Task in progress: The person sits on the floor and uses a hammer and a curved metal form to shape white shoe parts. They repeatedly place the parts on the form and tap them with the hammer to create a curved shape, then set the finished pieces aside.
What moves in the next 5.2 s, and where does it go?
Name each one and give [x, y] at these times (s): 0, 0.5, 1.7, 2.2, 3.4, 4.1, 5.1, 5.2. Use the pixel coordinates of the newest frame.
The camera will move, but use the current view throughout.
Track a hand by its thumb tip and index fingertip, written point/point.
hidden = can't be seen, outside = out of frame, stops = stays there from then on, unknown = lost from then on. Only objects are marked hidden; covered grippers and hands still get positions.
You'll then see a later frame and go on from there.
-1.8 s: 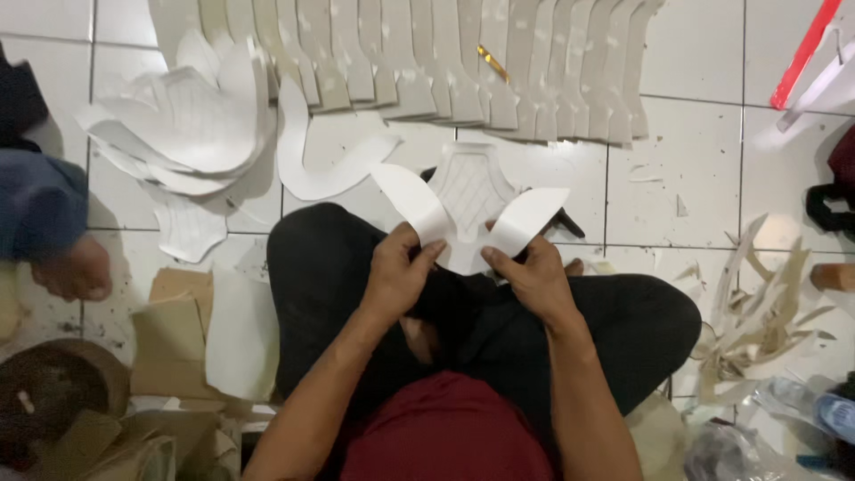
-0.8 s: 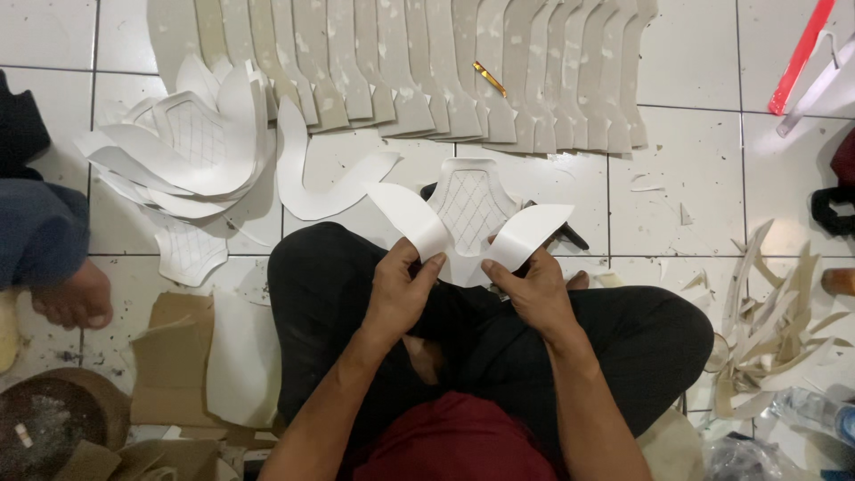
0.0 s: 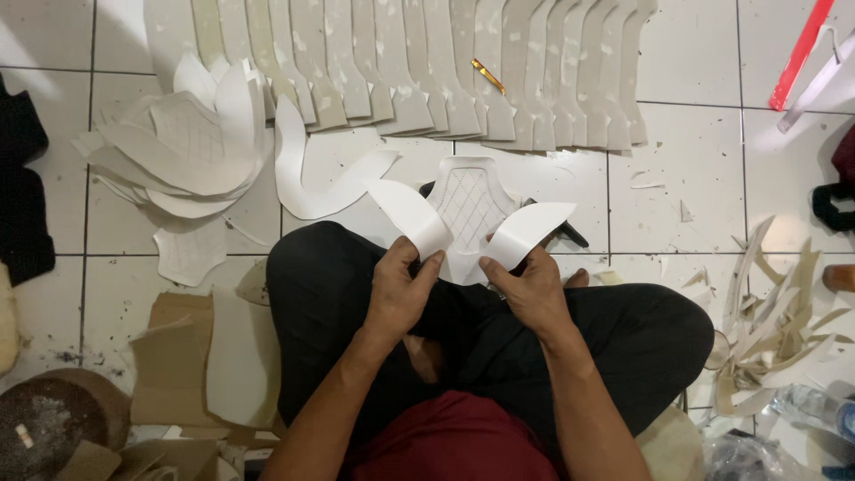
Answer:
left hand: [438, 252]/[434, 269] [442, 251]/[440, 260] [439, 251]/[432, 267] [442, 248]/[436, 260] [466, 251]/[434, 234] [463, 254]/[429, 236] [479, 270]/[485, 256] [477, 269]/[485, 257]
right hand: [483, 264]/[491, 242] [484, 264]/[494, 245] [485, 262]/[491, 243] [484, 263]/[491, 242] [501, 264]/[504, 243] [496, 254]/[499, 229] [502, 240]/[513, 217] [500, 245]/[508, 219]

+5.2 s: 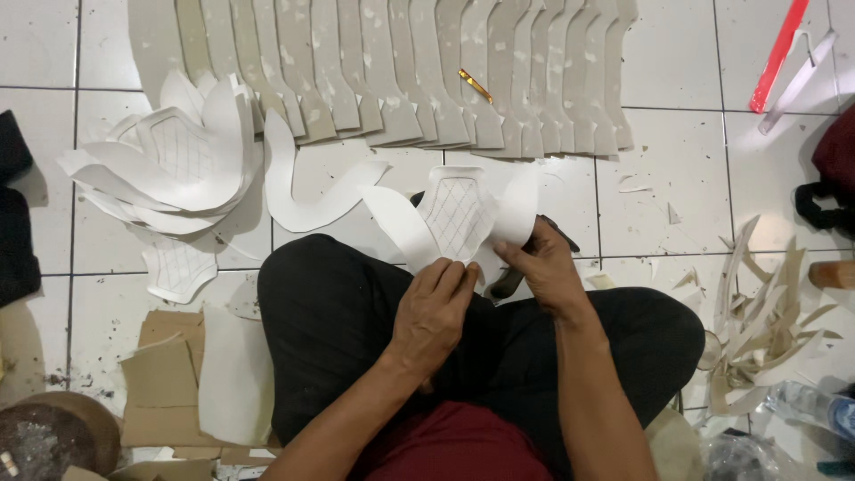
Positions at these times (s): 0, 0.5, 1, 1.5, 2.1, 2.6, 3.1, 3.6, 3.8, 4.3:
left hand: [469, 278]/[477, 266] [467, 277]/[482, 258] [463, 275]/[485, 246] [464, 278]/[484, 247] [464, 278]/[485, 247] [444, 277]/[430, 260] [434, 247]/[423, 247] [437, 235]/[427, 225] [431, 239]/[422, 228] [429, 226]/[421, 222]
right hand: [491, 254]/[498, 227] [490, 250]/[499, 224] [490, 230]/[503, 206] [493, 227]/[505, 216] [488, 218]/[501, 201] [498, 205]/[502, 203] [530, 240]/[540, 221] [447, 286]/[446, 254] stops

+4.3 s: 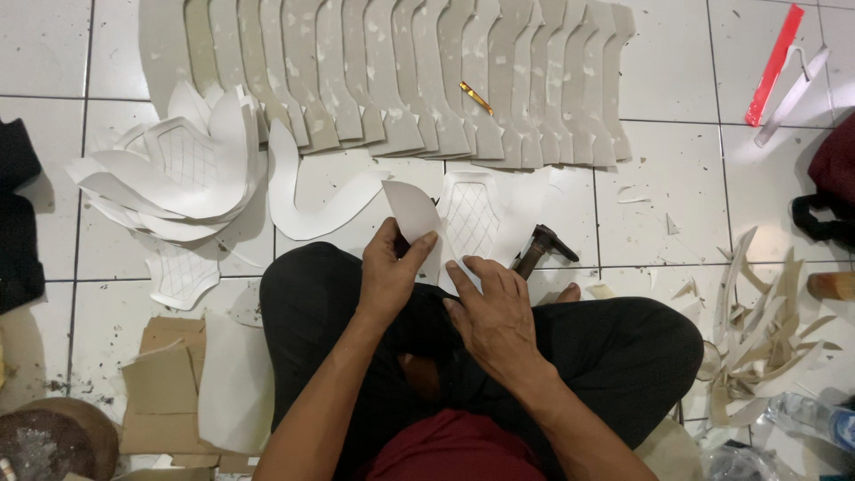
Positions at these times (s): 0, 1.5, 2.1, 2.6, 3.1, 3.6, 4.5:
white U-shaped shoe strip: [468, 278] [461, 276] [467, 283] [467, 292] [459, 296] [444, 294] [426, 291]
white quilted shoe panel: [472, 216] [472, 216] [474, 223] [468, 229] [455, 235] [445, 230] [416, 226]
dark cobbler's hammer: [536, 250] [536, 250] [536, 250] [536, 250] [536, 250] [534, 252] [570, 228]
left hand: [433, 235]/[424, 231] [432, 222]/[419, 218] [432, 218]/[414, 218] [438, 248]/[418, 232] [429, 251]/[416, 236] [418, 242]/[407, 233] [396, 245]/[384, 236]
right hand: [446, 299]/[447, 264] [431, 286]/[443, 241] [517, 248]/[537, 226] [502, 230]/[506, 218] [496, 226]/[499, 225] [556, 226]/[543, 227] [546, 246]/[577, 231]

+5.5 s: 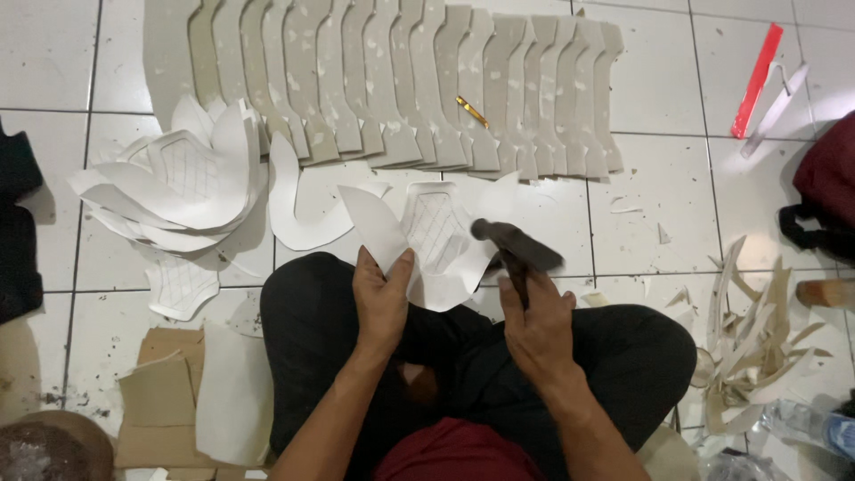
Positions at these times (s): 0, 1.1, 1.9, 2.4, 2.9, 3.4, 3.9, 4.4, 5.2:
white U-shaped shoe strip: [438, 291] [466, 294] [478, 314] [456, 326] [454, 334] [468, 349] [461, 359] [461, 362] [453, 367]
white quilted shoe panel: [437, 228] [472, 237] [481, 255] [475, 258] [461, 265] [464, 287] [464, 296] [462, 299] [453, 303]
dark cobbler's hammer: [514, 258] [481, 285] [576, 233] [554, 263] [531, 266] stops
left hand: [411, 252]/[399, 237] [433, 258]/[425, 243] [446, 271]/[439, 272] [413, 261]/[410, 250] [405, 274]/[406, 250] [431, 297]/[423, 281] [432, 298]/[426, 294] [429, 301]/[427, 297] [422, 296]/[424, 303]
right hand: [505, 282]/[504, 268] [469, 300]/[480, 265] [547, 249]/[564, 233] [552, 251]/[539, 260] [566, 256]/[565, 253] [511, 290]/[512, 278] [511, 289]/[514, 287] [509, 288]/[507, 286] [503, 293]/[500, 292]

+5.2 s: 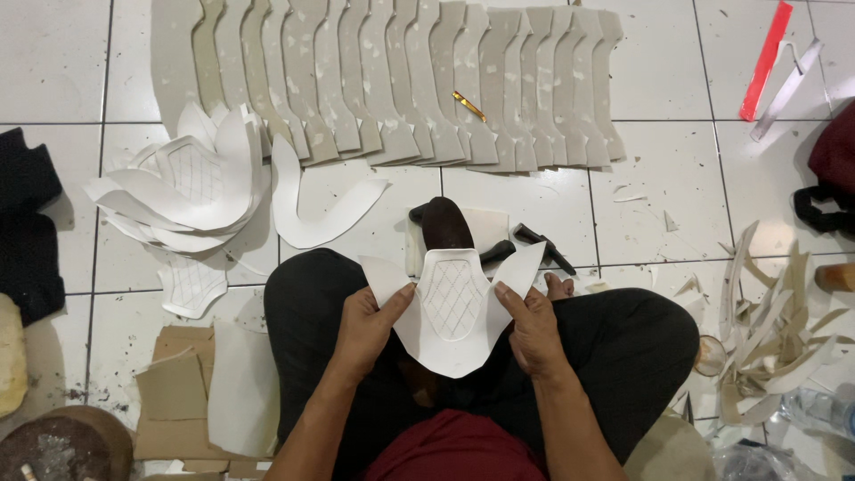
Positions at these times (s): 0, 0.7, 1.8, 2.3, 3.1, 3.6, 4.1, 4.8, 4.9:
white U-shaped shoe strip: [453, 358] [457, 352] [186, 226] stops
white quilted shoe panel: [453, 295] [459, 288] [181, 182] stops
white U-shaped shoe strip: [307, 232] [307, 232] [308, 233] [313, 234] [480, 355] [564, 316] [587, 305] [560, 315] [549, 308]
white quilted shoe panel: [191, 285] [191, 285] [191, 285] [191, 285] [191, 285] [195, 284] [263, 275] [441, 232] [439, 231]
left hand: [416, 285]/[419, 293] [423, 300]/[413, 289] [299, 225]/[275, 214] [298, 206]/[291, 218] [224, 280]/[223, 276] [201, 302]/[163, 306] [218, 265]/[197, 265] [415, 211]/[399, 188] [419, 228]/[404, 207]
right hand: [499, 282]/[498, 282] [514, 274]/[507, 270] [504, 270]/[494, 273] [501, 276]/[488, 282] [495, 329]/[493, 308] [587, 296]/[590, 268] [609, 283]/[611, 261] [590, 302]/[591, 273] [583, 301]/[584, 270]

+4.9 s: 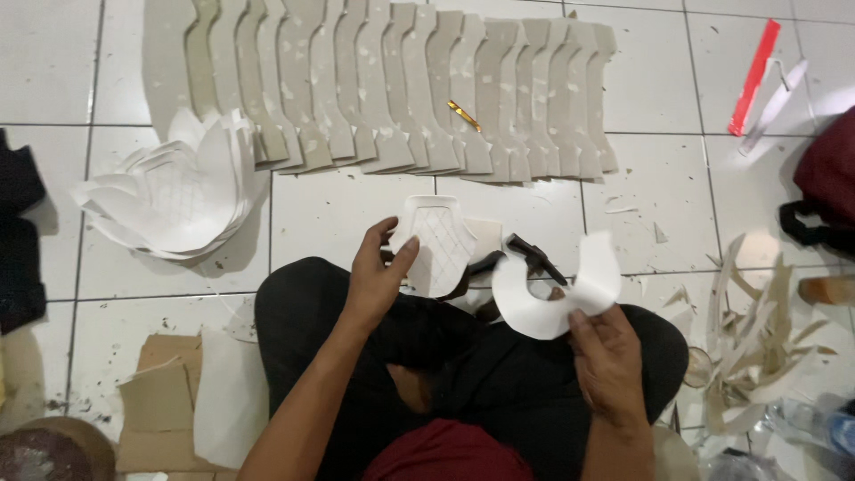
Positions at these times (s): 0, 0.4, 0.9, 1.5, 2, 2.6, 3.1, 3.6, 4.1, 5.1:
white U-shaped shoe strip: [541, 319] [529, 310] [571, 319] [478, 318] [454, 308] [451, 304] stops
left hand: [412, 240]/[398, 218] [421, 251]/[407, 224] [391, 253]/[387, 243] [466, 307]/[473, 265] [431, 298]/[432, 276] [429, 289]/[428, 273] [428, 284]/[428, 276] [429, 283]/[428, 274] [431, 286]/[428, 270] [428, 290]/[426, 271]
right hand: [575, 314]/[576, 283] [565, 306]/[562, 278] [598, 310]/[612, 280] [499, 316]/[506, 300] [478, 301]/[474, 282] [474, 295]/[471, 278] [471, 292]/[471, 273] stops

